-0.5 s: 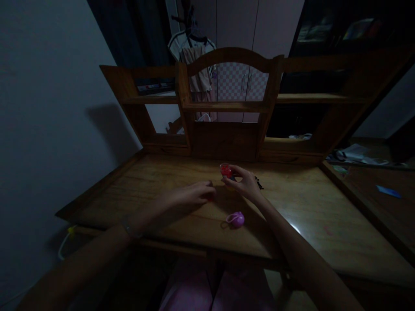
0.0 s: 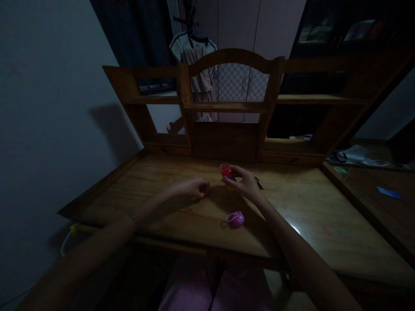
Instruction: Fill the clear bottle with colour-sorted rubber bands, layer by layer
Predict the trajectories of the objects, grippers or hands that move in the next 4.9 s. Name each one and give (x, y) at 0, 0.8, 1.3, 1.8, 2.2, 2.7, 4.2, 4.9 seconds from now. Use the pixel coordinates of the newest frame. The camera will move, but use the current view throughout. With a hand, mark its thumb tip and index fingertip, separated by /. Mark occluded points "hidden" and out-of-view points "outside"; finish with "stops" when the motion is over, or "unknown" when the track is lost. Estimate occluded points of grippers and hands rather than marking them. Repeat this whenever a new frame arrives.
small bunch of red rubber bands: (216, 187) (225, 168) (227, 171) hidden hidden hidden hidden hidden
right hand: (224, 180)/(225, 168) (224, 181)/(225, 169) (224, 181)/(225, 169) (228, 174)/(230, 165) (231, 174)/(228, 163) (227, 163)/(225, 169) (219, 148)/(225, 162) (252, 183)/(240, 185)

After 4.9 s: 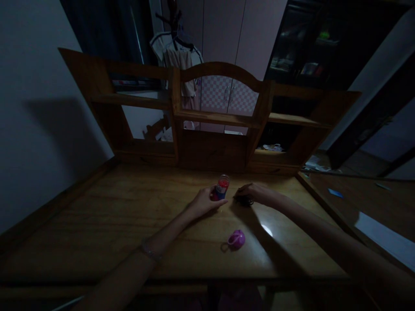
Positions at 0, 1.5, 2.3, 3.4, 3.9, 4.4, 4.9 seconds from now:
small bunch of black rubber bands: hidden (225, 178) (225, 179) (227, 183) stops
right hand: (246, 196)/(235, 198) (228, 175)/(223, 177) (229, 177)/(224, 178) (234, 177)/(227, 184) (233, 182)/(232, 182) (235, 183)/(226, 183) (237, 183)/(228, 184)

